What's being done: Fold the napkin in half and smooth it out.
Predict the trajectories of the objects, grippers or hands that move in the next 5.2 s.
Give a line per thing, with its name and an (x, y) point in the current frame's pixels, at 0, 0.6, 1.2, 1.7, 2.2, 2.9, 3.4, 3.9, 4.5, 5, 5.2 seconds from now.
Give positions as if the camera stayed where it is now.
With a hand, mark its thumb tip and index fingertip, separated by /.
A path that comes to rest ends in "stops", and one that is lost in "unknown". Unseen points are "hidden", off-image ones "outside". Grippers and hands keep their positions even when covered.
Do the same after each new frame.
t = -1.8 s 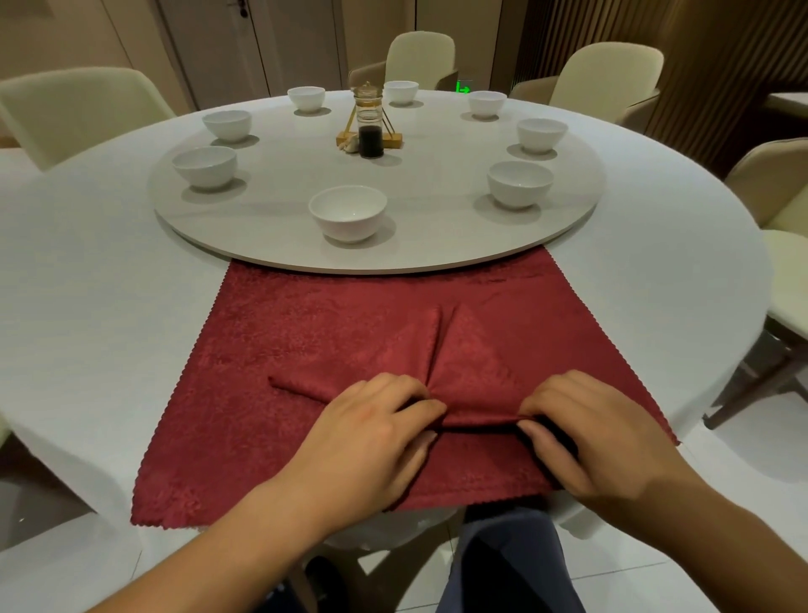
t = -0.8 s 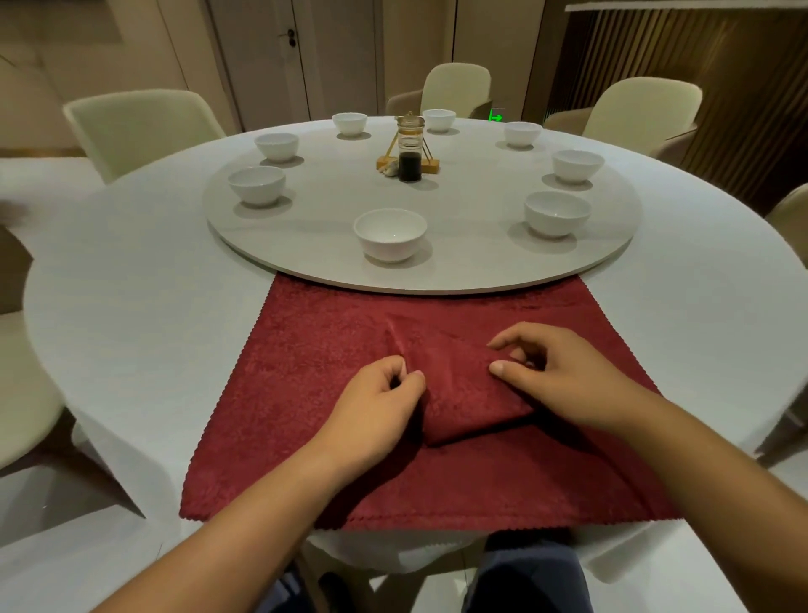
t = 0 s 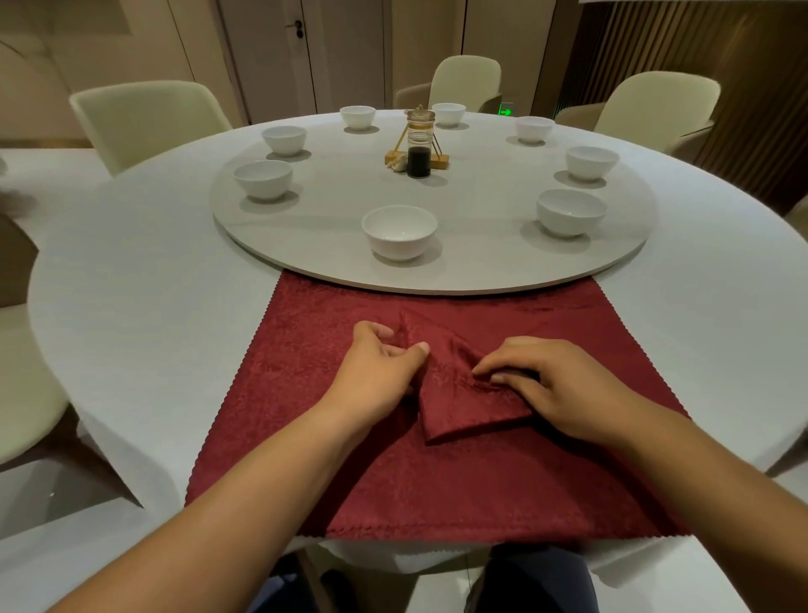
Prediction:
red cloth napkin: (457, 389) (457, 387) (462, 393) (480, 392) (479, 389) (476, 386) (462, 377) (483, 406) (484, 394) (501, 228) (495, 223)
left hand: (427, 341)/(397, 330) (410, 349)/(390, 325) (463, 397)/(460, 343) (470, 396)/(457, 342) (470, 376)/(451, 336) (459, 435)/(461, 405) (457, 396)/(455, 374) (448, 382)/(455, 326) (479, 342)/(475, 321) (506, 187)/(504, 177) (499, 182)/(497, 174)
right hand: (494, 377)/(473, 374) (490, 371)/(471, 370) (473, 401)/(462, 361) (524, 428)/(519, 362) (520, 432)/(506, 366) (517, 431)/(512, 365) (469, 432)/(477, 403) (466, 376)/(483, 355) (481, 332)/(491, 331) (508, 181)/(515, 183) (501, 179)/(507, 182)

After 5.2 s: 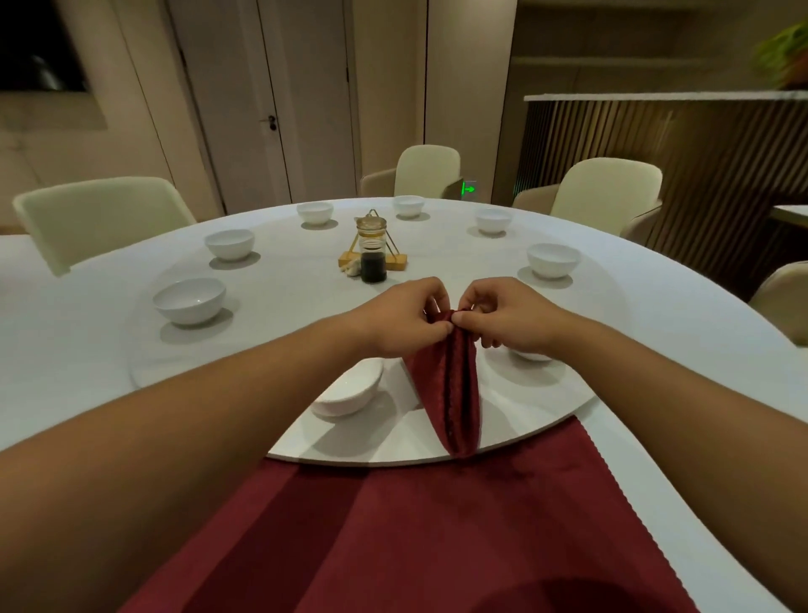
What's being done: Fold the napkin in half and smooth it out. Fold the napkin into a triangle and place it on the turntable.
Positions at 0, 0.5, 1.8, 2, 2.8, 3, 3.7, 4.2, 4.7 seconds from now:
red cloth napkin: (448, 379) (449, 384) (184, 341) stops
left hand: (451, 322)/(448, 310) (448, 323)/(446, 313) (462, 496)/(449, 427) (455, 501)/(455, 430) (408, 519)/(394, 453) (432, 531)/(438, 456) (426, 512)/(417, 440) (384, 473)/(368, 417) (332, 465)/(322, 421)
right hand: (453, 316)/(461, 319) (447, 315)/(458, 318) (479, 484)/(462, 430) (482, 490)/(461, 438) (509, 487)/(497, 420) (476, 505)/(465, 431) (469, 504)/(466, 435) (485, 488)/(477, 428) (439, 511)/(428, 438)

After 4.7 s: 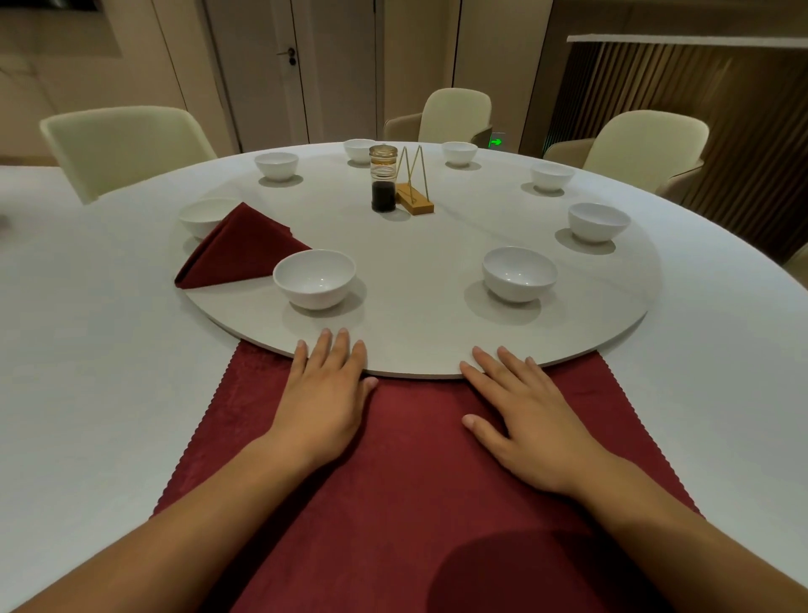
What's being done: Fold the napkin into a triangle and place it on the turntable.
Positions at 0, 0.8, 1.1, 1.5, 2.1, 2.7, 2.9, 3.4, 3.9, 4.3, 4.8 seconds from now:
red cloth napkin: (417, 468) (417, 468) (431, 471) (435, 464) (434, 489) (426, 526) (416, 488) (388, 486) (389, 458) (413, 448) (443, 499)
left hand: (372, 374)/(360, 338) (409, 570)/(407, 524) outside/(430, 552) outside/(429, 555) outside (357, 598)/(327, 590) (343, 509)/(324, 472) (308, 485)/(352, 448) (282, 423)/(308, 412) outside/(437, 545) outside/(459, 544)
right hand: (472, 414)/(461, 357) (539, 611)/(533, 587) outside outside outside (493, 524)/(514, 519) (477, 444)/(491, 415) (413, 502)/(416, 433) (422, 524)/(422, 464) (506, 586)/(506, 582) outside/(486, 562)

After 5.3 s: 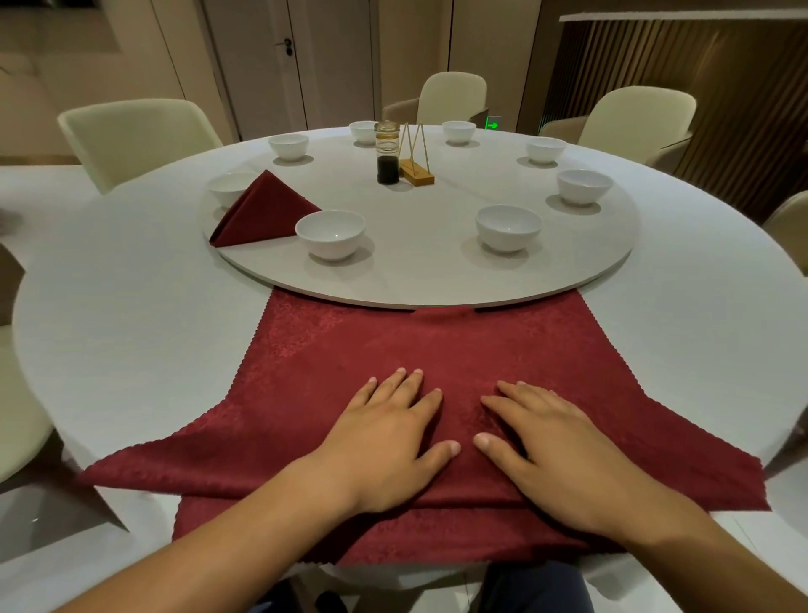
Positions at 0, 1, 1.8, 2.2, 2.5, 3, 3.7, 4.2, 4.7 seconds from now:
red cloth napkin: (448, 404) (426, 400) (432, 380) (454, 388) (475, 390) (462, 379) (466, 375) (448, 385) (452, 388)
left hand: (458, 441)/(444, 379) (448, 443)/(437, 394) (435, 388)/(422, 341) (439, 381)/(426, 339) (470, 413)/(464, 360) (498, 452)/(499, 432) (543, 457)/(529, 409) (544, 440)/(529, 379) (550, 439)/(528, 375)
right hand: (477, 434)/(474, 388) (415, 362)/(419, 332) (441, 384)/(441, 352) (494, 435)/(487, 376) (524, 437)/(510, 383) (663, 461)/(642, 446) (678, 463)/(665, 459) (716, 444)/(715, 435) (647, 423)/(633, 399)

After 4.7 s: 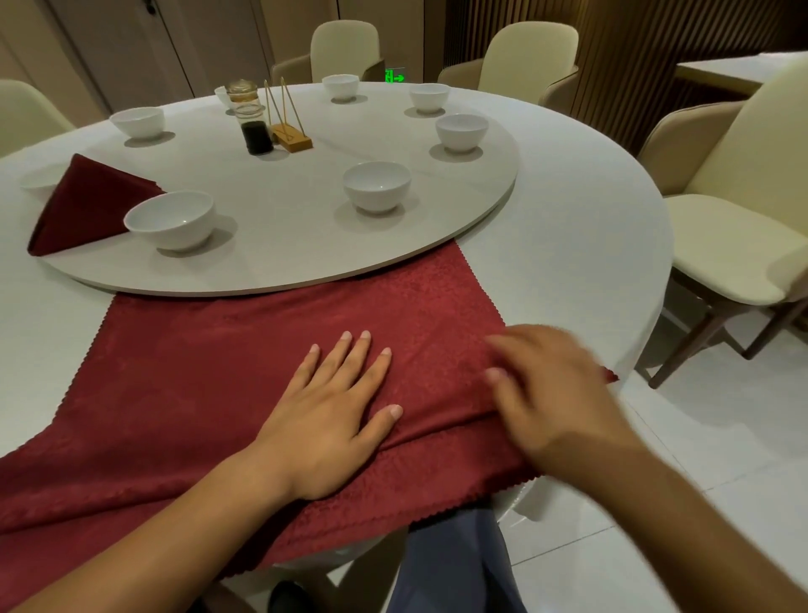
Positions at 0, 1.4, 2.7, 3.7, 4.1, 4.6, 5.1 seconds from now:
red cloth napkin: (297, 373) (293, 378) (203, 407) (241, 407) (276, 387) (295, 379) (283, 390)
left hand: (397, 405)/(390, 340) (360, 429)/(372, 410) (61, 519)/(73, 427) (185, 463)/(196, 446) (354, 458)/(353, 440) (355, 433)/(334, 442) (355, 459)/(349, 464)
right hand: (493, 368)/(489, 344) (378, 429)/(385, 424) (160, 494)/(182, 475) (343, 477)/(353, 457) (402, 443)/(407, 440) (506, 406)/(498, 404) (529, 379)/(530, 385)

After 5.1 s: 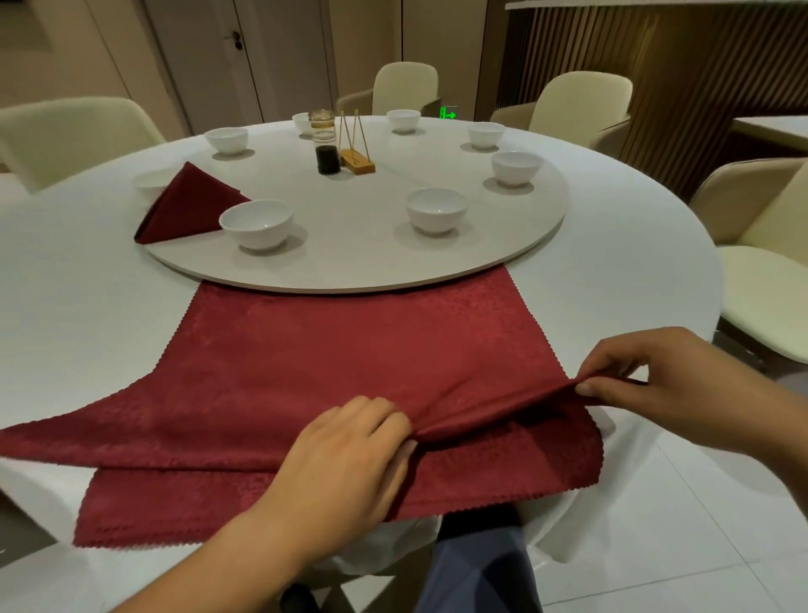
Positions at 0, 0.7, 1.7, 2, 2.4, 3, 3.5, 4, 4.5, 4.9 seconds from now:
red cloth napkin: (353, 373) (340, 400) (338, 394) (339, 394) (336, 393) (335, 388) (341, 392) (327, 395) (317, 410) (313, 413)
left hand: (411, 442)/(403, 448) (370, 472)/(374, 439) (358, 446)/(369, 400) (361, 449)/(368, 389) (349, 458)/(378, 392) (380, 474)/(388, 398) (383, 479)/(389, 400) (381, 478)/(389, 400) (340, 565)/(365, 487) (322, 512)/(349, 480)
right hand: (577, 389)/(579, 394) (439, 325)/(451, 318) (405, 305)/(407, 306) (409, 308)/(412, 311) (405, 302)/(409, 302) (408, 294)/(411, 278) (420, 448)/(418, 397) (442, 434)/(433, 405) (390, 503)/(386, 490) (403, 476)/(396, 479)

